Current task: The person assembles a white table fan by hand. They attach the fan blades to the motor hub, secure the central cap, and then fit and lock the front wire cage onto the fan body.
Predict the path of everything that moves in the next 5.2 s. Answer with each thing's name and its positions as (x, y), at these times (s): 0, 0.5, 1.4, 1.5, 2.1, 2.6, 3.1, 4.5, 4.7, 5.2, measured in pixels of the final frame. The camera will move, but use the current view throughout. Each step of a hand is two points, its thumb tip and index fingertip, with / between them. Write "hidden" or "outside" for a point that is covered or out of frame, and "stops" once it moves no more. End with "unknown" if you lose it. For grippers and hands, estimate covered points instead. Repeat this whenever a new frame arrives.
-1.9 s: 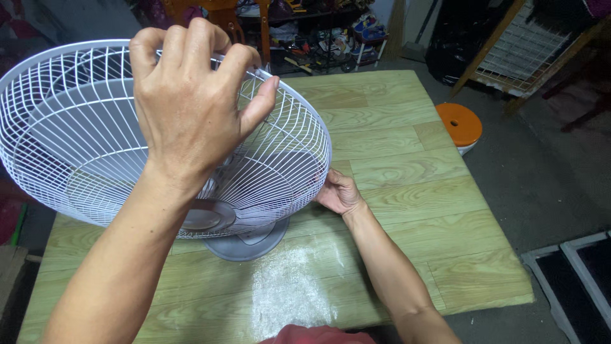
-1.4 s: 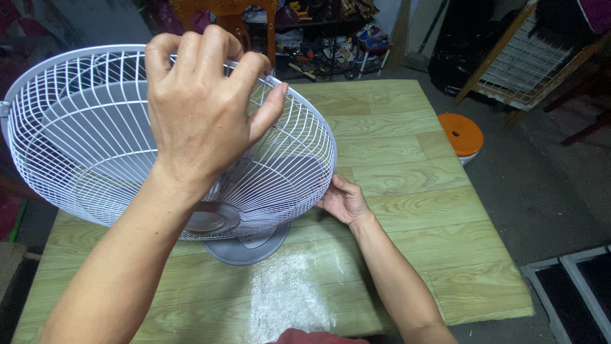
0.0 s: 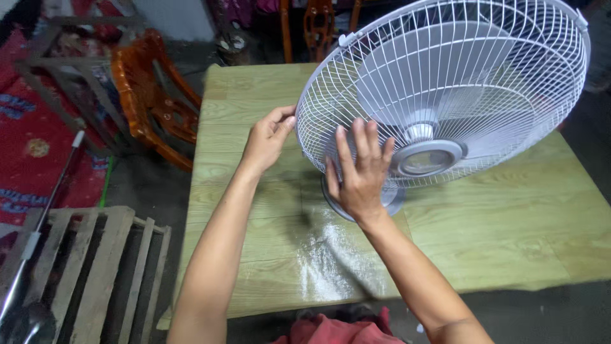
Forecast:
white table fan with wire cage: (430, 110) (432, 103) (401, 115) (397, 117) (388, 123) (398, 110) (397, 116) (391, 116) (390, 119) (384, 118)
left hand: (293, 117)/(299, 108) (291, 116)/(292, 110) (292, 137)/(294, 130) (292, 139)/(294, 133) (293, 149)/(293, 143) (291, 147)/(294, 142) (297, 154)/(298, 148) (299, 155)/(297, 147) (299, 156)/(297, 149) (296, 152)/(295, 146)
right hand: (328, 156)/(340, 127) (317, 171)/(329, 149) (294, 164)/(311, 165) (292, 163)/(313, 167) (298, 163)/(310, 172) (297, 163)/(307, 169) (301, 165)/(306, 175) (305, 174)/(307, 171) (296, 168)/(296, 169) (287, 166)/(316, 175)

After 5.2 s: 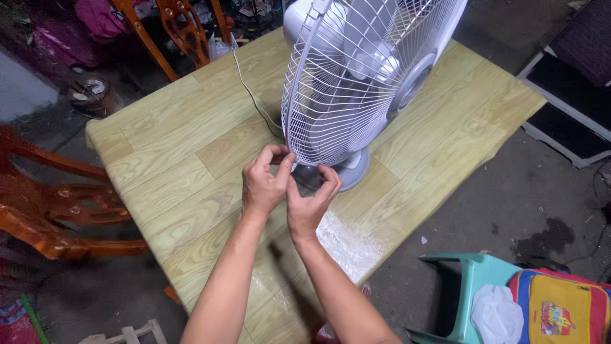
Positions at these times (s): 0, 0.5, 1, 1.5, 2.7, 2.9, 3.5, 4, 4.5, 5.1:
white table fan with wire cage: (361, 76) (359, 77) (358, 75) (358, 75) (355, 79) (357, 78) (341, 78) (353, 77) (416, 51) (410, 46)
left hand: (292, 157)/(286, 152) (296, 156)/(289, 154) (295, 154)/(289, 151) (295, 159)/(287, 155) (294, 166)/(292, 159) (294, 166)/(292, 158) (291, 168)/(277, 157) (287, 162)/(278, 155) (358, 28)/(316, 14) (322, 7)/(290, 28)
right hand: (287, 177)/(322, 167) (296, 168)/(327, 168) (292, 164)/(355, 150) (295, 167)/(342, 159) (297, 166)/(331, 160) (297, 164)/(331, 160) (372, 151)/(344, 149) (412, 111)/(376, 121) outside outside

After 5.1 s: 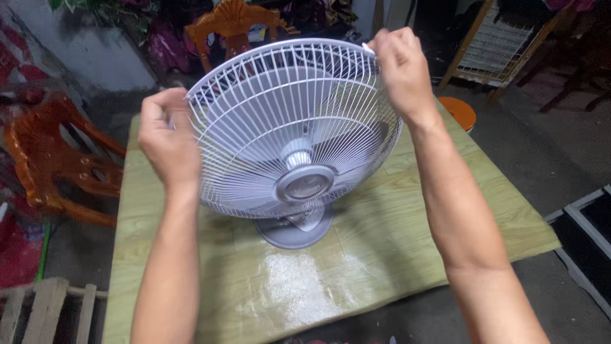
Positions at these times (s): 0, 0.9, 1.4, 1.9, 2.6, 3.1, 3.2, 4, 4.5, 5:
white table fan with wire cage: (294, 141) (302, 141) (320, 136) (332, 143) (308, 129) (297, 131) (294, 134) (285, 142) (312, 138) (277, 137)
left hand: (181, 92)/(180, 98) (201, 35)/(202, 84) (359, 72)/(343, 60) (372, 76)/(360, 72) (430, 102)/(425, 90) (422, 124)/(415, 109) (426, 122)/(417, 110) (434, 126)/(428, 111) (201, 72)/(197, 56) (183, 95)/(198, 110)
right hand: (375, 40)/(366, 51) (344, 38)/(365, 70) (378, 58)/(374, 73) (380, 72)/(384, 84) (414, 120)/(404, 123) (400, 154)/(384, 152) (398, 155)/(381, 154) (398, 159)/(384, 150) (372, 66)/(384, 64) (197, 127)/(210, 57)

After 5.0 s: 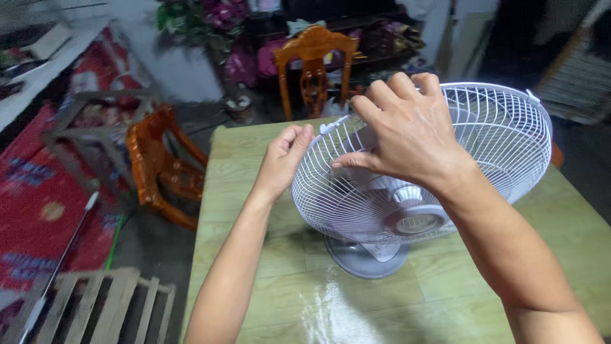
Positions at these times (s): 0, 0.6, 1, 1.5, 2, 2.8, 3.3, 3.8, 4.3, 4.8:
white table fan with wire cage: (406, 182) (388, 175) (388, 174) (408, 161) (417, 169) (414, 170) (420, 165) (402, 172) (384, 174) (388, 164)
left hand: (307, 130)/(314, 143) (321, 153)/(338, 129) (313, 141)/(332, 139) (295, 157)/(323, 148) (283, 184)/(314, 183) (295, 192)/(313, 191) (303, 195)/(319, 197) (296, 204)/(308, 195) (317, 225)/(330, 209) (275, 219)/(279, 201)
right hand: (336, 167)/(359, 103) (334, 188)/(315, 113) (314, 174)/(312, 116) (323, 172)/(327, 136) (304, 218)/(325, 208) (308, 209)/(326, 207) (313, 210)/(323, 203) (372, 250)/(373, 245) (425, 231)/(396, 222) (526, 176)/(488, 161)

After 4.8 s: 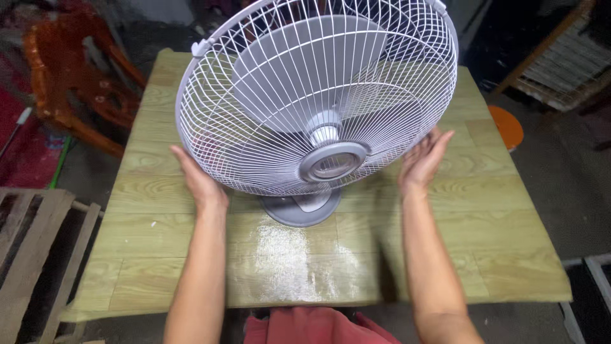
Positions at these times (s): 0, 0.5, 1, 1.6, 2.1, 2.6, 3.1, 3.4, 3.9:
white table fan with wire cage: (315, 110) (312, 119) (311, 113) (321, 114) (317, 117) (314, 118) (319, 121) (314, 123) (314, 123)
left hand: (170, 151)/(189, 136) (192, 131)/(211, 114) (157, 118)/(188, 101) (276, 125)/(192, 45) (255, 118)/(153, 43) (241, 128)/(165, 86) (255, 122)/(172, 46) (256, 128)/(176, 51) (254, 134)/(170, 57)
right hand: (451, 138)/(425, 121) (441, 84)/(400, 87) (471, 76)/(419, 77) (394, 90)/(430, 15) (411, 90)/(458, 7) (403, 85)/(445, 21) (372, 102)/(428, 38) (361, 111)/(410, 56) (365, 114)/(416, 60)

